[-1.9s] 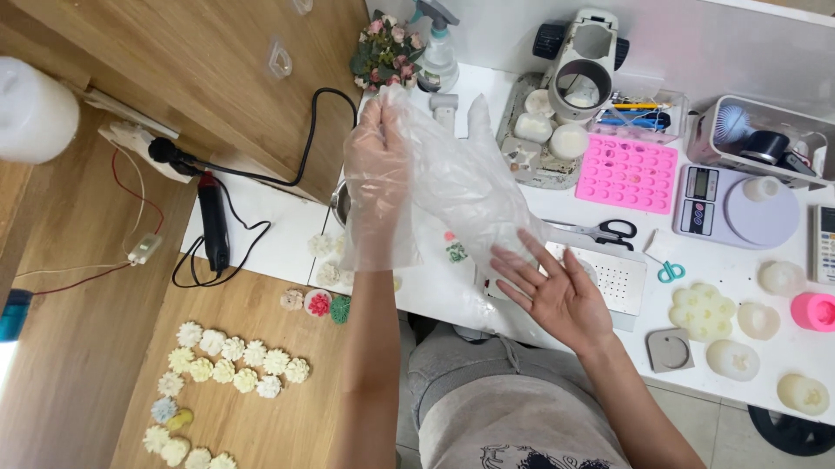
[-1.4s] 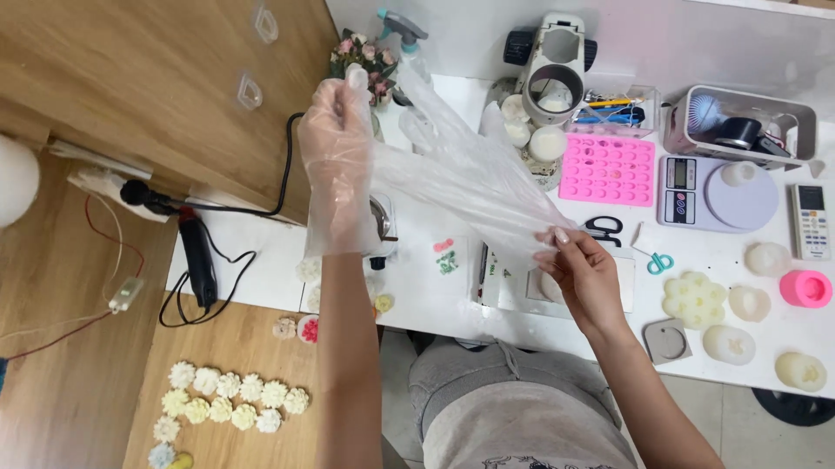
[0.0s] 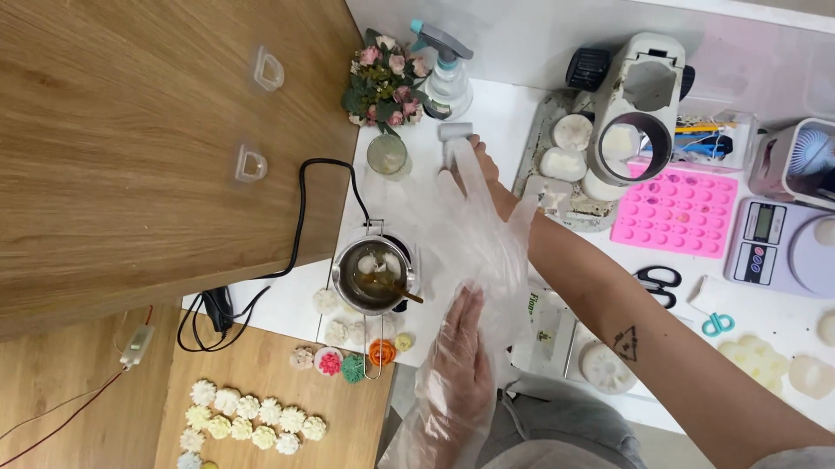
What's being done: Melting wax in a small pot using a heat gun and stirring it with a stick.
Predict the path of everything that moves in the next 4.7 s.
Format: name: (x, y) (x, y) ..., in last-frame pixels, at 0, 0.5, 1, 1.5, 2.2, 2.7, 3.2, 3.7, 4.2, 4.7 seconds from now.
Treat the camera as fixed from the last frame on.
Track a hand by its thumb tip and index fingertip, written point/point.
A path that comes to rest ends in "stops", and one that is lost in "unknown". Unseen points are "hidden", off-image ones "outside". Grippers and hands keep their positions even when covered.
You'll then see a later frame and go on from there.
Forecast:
small grey handheld heat gun: (455, 141) (482, 134) (486, 155) stops
left hand: (475, 335)/(478, 291) (474, 247)/(453, 214) (490, 232)/(466, 202) (511, 229)/(495, 204) (576, 298)/(529, 252) (552, 267)/(546, 253) (614, 300)/(619, 282) (640, 321)/(649, 302) (659, 356)/(683, 343) (653, 367)/(685, 354)
right hand: (443, 165)/(474, 144) (488, 156)/(507, 127) (531, 203)/(537, 179) (554, 240)/(558, 219) (573, 265)/(589, 243) (603, 306)/(627, 314) (649, 335)/(652, 306) (664, 288)/(623, 258) (692, 288)/(639, 247) (758, 332)/(718, 249)

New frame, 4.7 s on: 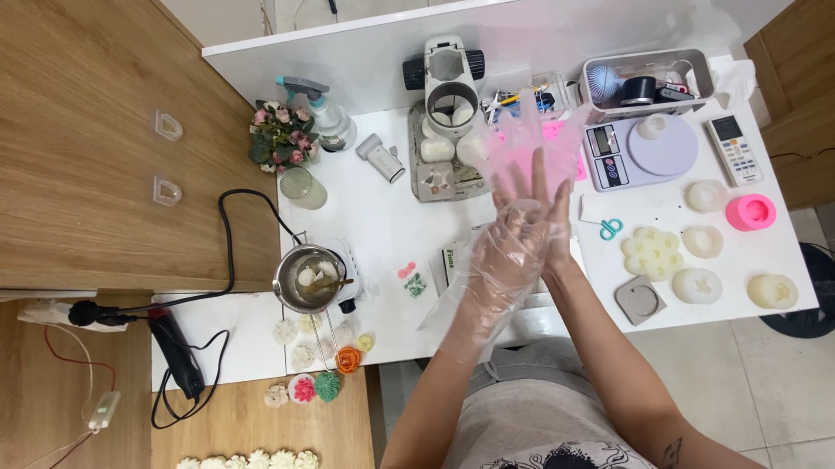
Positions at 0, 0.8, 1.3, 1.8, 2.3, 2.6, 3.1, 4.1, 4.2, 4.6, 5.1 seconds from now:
brown stirring stick: (335, 284) (335, 284) (335, 284) (335, 284) (335, 284) (335, 284) (335, 284) (352, 308) (360, 302) (344, 291) (338, 292)
left hand: (537, 246)/(545, 222) (561, 256)/(562, 246) (574, 263)/(570, 246) (570, 282)/(574, 266) (581, 302)/(593, 287) (580, 298)/(591, 284) (516, 370)/(515, 353) (404, 395)/(405, 402) (397, 381)/(381, 385) (384, 340)/(349, 330) (382, 333)/(347, 323)
right hand: (573, 181)/(537, 149) (600, 147)/(561, 111) (607, 143)/(568, 110) (623, 141)/(574, 98) (627, 142)/(603, 99) (636, 122)/(604, 92) (432, 195)/(439, 174) (353, 292)/(349, 286) (365, 288)/(362, 279) (351, 265)/(354, 271) (355, 268)/(358, 274)

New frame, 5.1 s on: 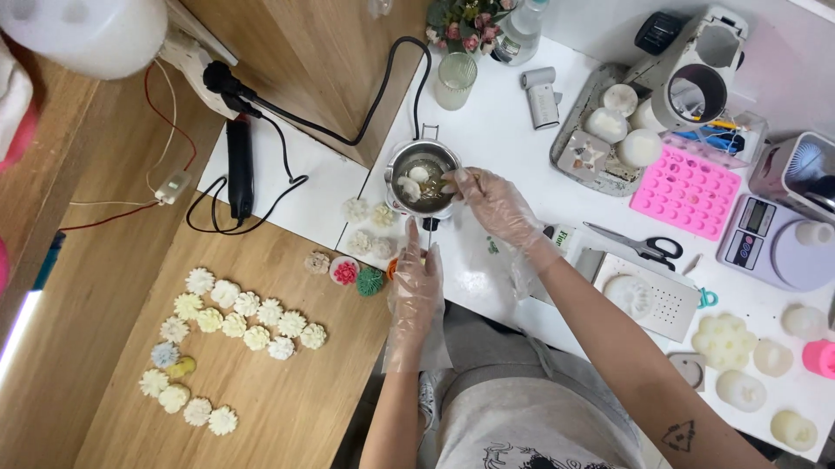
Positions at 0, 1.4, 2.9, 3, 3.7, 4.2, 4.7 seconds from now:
brown stirring stick: (441, 184) (433, 171) (444, 167) (446, 162) (439, 162) stops
right hand: (462, 171)/(451, 179) (441, 171)/(443, 179) (463, 160)/(462, 168) (466, 156)/(464, 162) (455, 157)/(453, 160) (444, 156)/(443, 156) (452, 171)/(449, 160)

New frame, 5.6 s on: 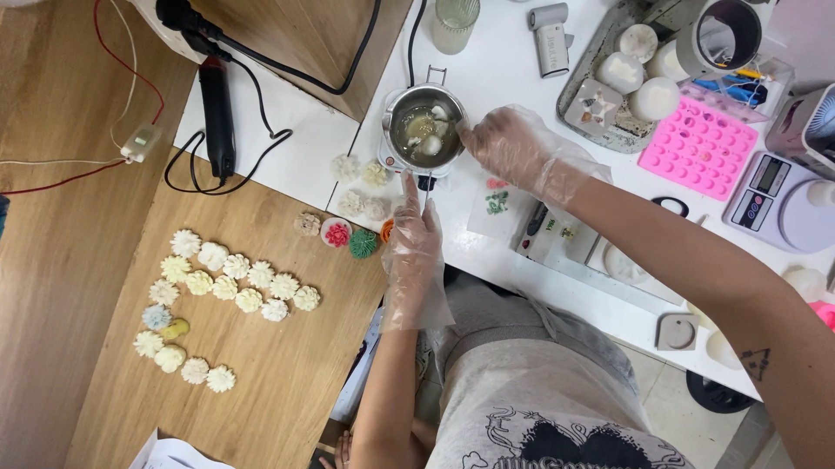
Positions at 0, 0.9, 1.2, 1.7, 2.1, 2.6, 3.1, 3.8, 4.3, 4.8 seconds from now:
brown stirring stick: (453, 130) (456, 134) (443, 129) (424, 117) (425, 114) (430, 108) (433, 111) (434, 113) (439, 101) (434, 113)
right hand: (492, 146)/(468, 122) (481, 140)/(494, 140) (470, 125)/(468, 118) (452, 118)/(444, 109) (445, 107)/(446, 108) (456, 103)/(460, 100) (455, 108)/(467, 111) (457, 111)/(466, 116) (462, 104)/(469, 104) (458, 116)/(461, 116)

